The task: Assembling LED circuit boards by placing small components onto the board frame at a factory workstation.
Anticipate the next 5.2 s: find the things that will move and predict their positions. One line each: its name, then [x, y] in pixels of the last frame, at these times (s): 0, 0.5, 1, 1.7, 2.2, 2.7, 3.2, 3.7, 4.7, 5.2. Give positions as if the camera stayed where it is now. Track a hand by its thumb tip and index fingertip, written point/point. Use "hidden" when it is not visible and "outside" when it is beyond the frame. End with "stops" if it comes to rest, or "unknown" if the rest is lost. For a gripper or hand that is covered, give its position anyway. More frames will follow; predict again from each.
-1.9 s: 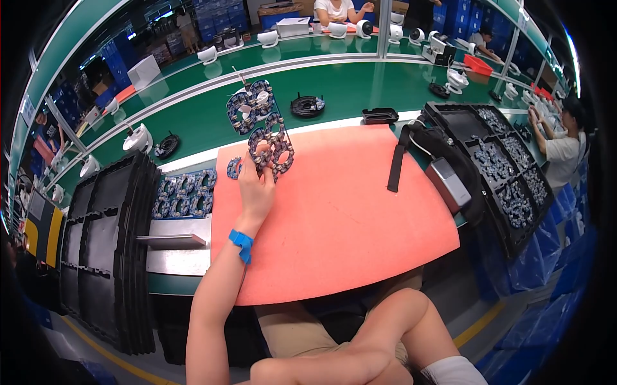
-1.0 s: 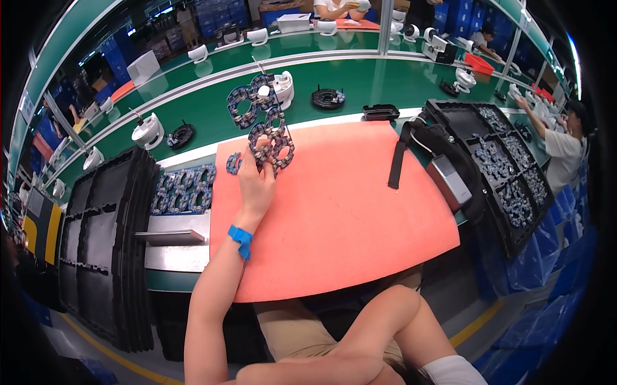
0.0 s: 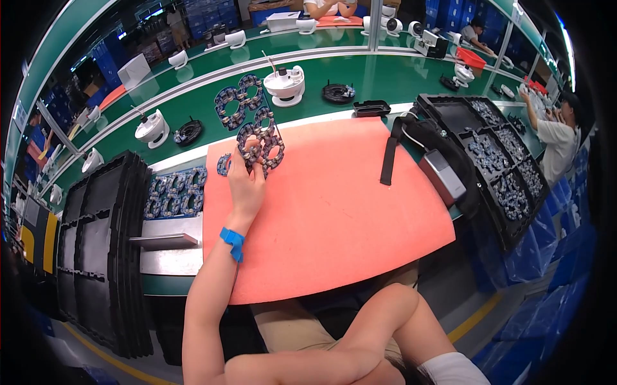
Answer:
blue circuit board panel of linked rings: [251, 125] [250, 124] [249, 124] [251, 124] [250, 124] [246, 129] [258, 136] [250, 139] [280, 134] [301, 158]
left hand: [256, 161]/[254, 141] [256, 161]/[254, 141] [257, 161]/[255, 142] [257, 161]/[255, 142] [256, 161]/[254, 143] [263, 159]/[259, 138] [264, 162]/[256, 141] [236, 148]/[233, 140] [256, 151]/[248, 128] [238, 141]/[265, 127]
right hand: outside outside outside outside outside outside [307, 137]/[299, 136] [301, 143]/[291, 139] [326, 125]/[318, 118] [304, 130]/[323, 113]

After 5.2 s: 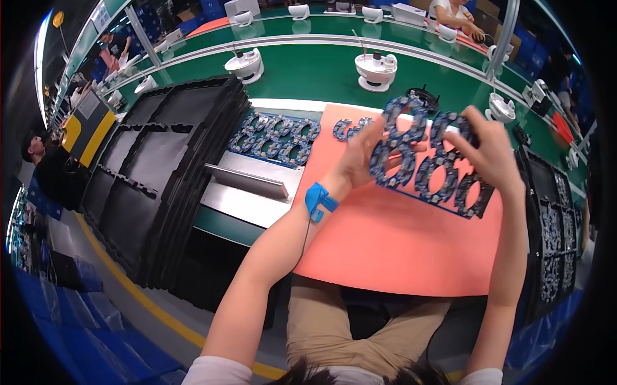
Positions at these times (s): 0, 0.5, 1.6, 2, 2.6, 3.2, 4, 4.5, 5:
blue circuit board panel of linked rings: [434, 159] [249, 130] [205, 149] [203, 148] [204, 150] [210, 150] [232, 143] [253, 133] [285, 153]
blue double-ring circuit board: hidden hidden hidden hidden hidden hidden [266, 157] [304, 144] [333, 162]
left hand: [382, 115]/[406, 113] [407, 174]/[411, 160] [404, 175]/[406, 162] [404, 174]/[408, 161] [403, 171]/[405, 162] [406, 181]/[404, 164] [399, 178]/[397, 164] [400, 173]/[403, 166] [403, 198]/[408, 193]
right hand: [448, 136]/[466, 128] [281, 98]/[301, 85] [236, 120]/[233, 115] [233, 111]/[234, 110] [237, 114]/[237, 113] [230, 126]/[234, 118] [254, 111]/[270, 111] [291, 97]/[307, 105] [318, 125]/[332, 131]

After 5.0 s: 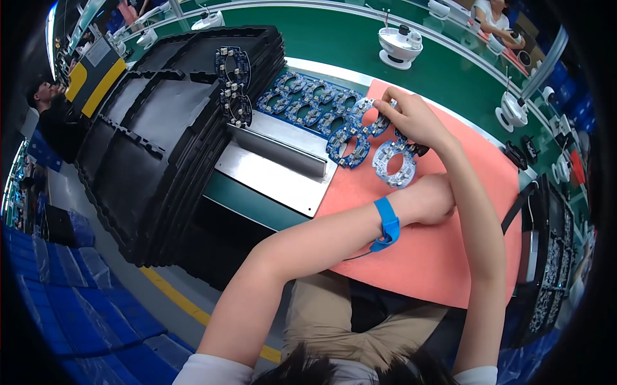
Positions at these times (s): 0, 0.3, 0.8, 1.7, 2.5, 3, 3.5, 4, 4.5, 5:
blue ring circuit board section: [233, 85] [233, 85] [233, 85] [242, 83] [237, 85] [270, 82] [353, 178] [374, 194] [378, 201] [396, 195]
blue double-ring circuit board: [398, 154] [396, 159] [424, 164] stops
thin blue circuit board edge strip: hidden hidden hidden hidden hidden hidden hidden hidden [296, 141] [375, 101]
left hand: [446, 205]/[451, 201] [450, 209]/[453, 203] [453, 205]/[456, 190] [452, 212]/[460, 191] [453, 212]/[462, 191] [456, 211]/[462, 192] [452, 214]/[461, 192] [455, 215]/[458, 194] [450, 217]/[455, 195] [444, 210]/[454, 193]
right hand: [376, 103]/[388, 114] [385, 115]/[391, 124] [303, 87]/[320, 81] [240, 67]/[241, 43] [237, 66]/[238, 41] [281, 59]/[284, 46] [303, 141]/[329, 150] [332, 159]/[338, 152] [338, 170]/[349, 159] [377, 147]/[381, 155]

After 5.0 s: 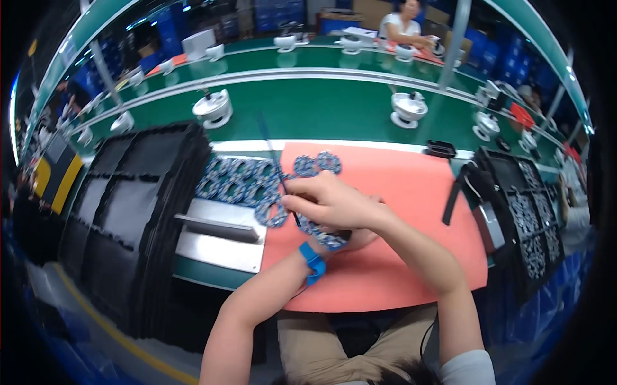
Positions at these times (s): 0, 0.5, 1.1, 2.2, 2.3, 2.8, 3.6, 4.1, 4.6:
blue ring circuit board section: [325, 233] [405, 342] [431, 252] [378, 208] [380, 206] [370, 182] [374, 205] [380, 189] [369, 190]
small curved blue circuit board: hidden hidden hidden hidden hidden hidden hidden [350, 203] [356, 190]
left hand: [384, 229]/[389, 211] [384, 226]/[387, 210] [395, 213]/[395, 199] [384, 204]/[375, 202] [383, 203]/[375, 201] [372, 182]/[362, 180] [368, 216]/[364, 187] [369, 206]/[354, 185] [357, 183]/[358, 196]
right hand: [287, 203]/[297, 207] [380, 341]/[383, 346] [427, 194]/[425, 221] [376, 163]/[378, 188] [378, 160]/[380, 186] [382, 161]/[376, 158] [364, 174]/[363, 194] [368, 161]/[368, 184] [368, 162]/[363, 188]

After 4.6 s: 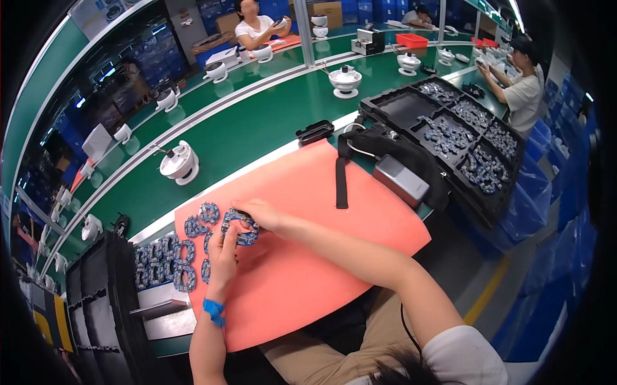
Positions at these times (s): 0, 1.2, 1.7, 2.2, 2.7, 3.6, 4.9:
blue ring circuit board section: [241, 225] [415, 107] [401, 114] [407, 113] stops
small curved blue circuit board: [231, 231] [251, 242] [262, 242] [254, 234] [260, 234] [273, 243] [315, 264]
left hand: [226, 226]/[238, 234] [270, 249]/[252, 227] [274, 254]/[261, 230] [275, 238]/[255, 222] [274, 238]/[259, 225] [269, 236]/[266, 224] [316, 277]/[312, 253]
right hand: [231, 199]/[239, 224] [408, 110]/[417, 110] [408, 112]/[412, 108] [289, 229]/[281, 219] [279, 256]/[278, 246] [410, 160]/[412, 149] [337, 266]/[328, 262]

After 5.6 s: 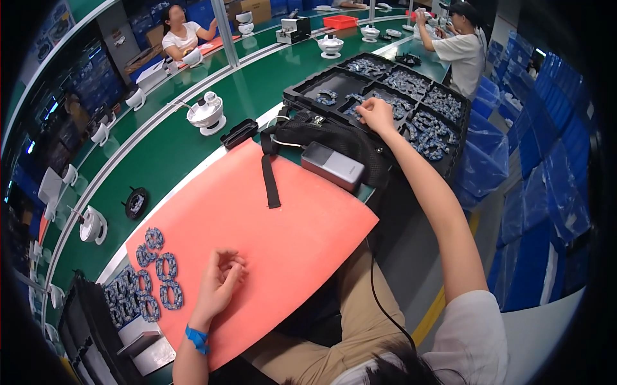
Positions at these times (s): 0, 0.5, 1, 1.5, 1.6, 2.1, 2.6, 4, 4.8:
blue double-ring circuit board: [169, 281] [169, 281] [171, 266] [196, 247] [202, 246] [207, 256] [206, 250] [192, 238] [205, 267]
left hand: [238, 266]/[236, 254] [246, 260]/[245, 252] [183, 256]/[155, 245] [216, 249]/[178, 234] [225, 253]/[193, 246] [232, 259]/[203, 249] [223, 252]/[215, 254] [218, 249]/[186, 233] [216, 273]/[199, 256]
right hand: [356, 111]/[360, 109] [340, 103]/[337, 99] [204, 232]/[198, 229] [195, 219]/[200, 233] [198, 214]/[201, 228] [194, 222]/[209, 243] [205, 208]/[215, 228] [206, 223]/[204, 212] [386, 91]/[391, 85]

